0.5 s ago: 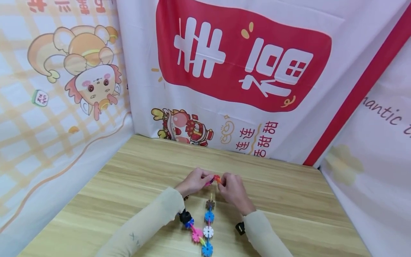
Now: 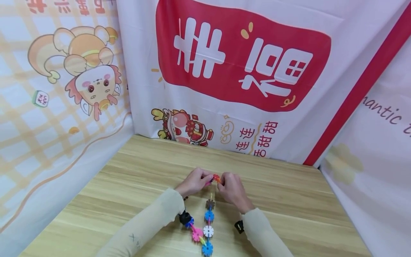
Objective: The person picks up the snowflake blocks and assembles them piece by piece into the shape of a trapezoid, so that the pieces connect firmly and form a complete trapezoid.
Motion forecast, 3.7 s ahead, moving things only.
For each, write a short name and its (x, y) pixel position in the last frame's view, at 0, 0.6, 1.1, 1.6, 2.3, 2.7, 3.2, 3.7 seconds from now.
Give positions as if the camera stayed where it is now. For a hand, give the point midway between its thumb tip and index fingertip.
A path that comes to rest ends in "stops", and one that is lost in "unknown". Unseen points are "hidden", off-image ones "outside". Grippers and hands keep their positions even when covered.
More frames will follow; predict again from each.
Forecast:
left hand: (209, 180) (210, 175) (203, 171) (202, 171) (206, 173) (208, 173) (210, 172) (213, 175)
right hand: (217, 185) (215, 184) (207, 200) (210, 192) (211, 189) (213, 189) (214, 190) (214, 193)

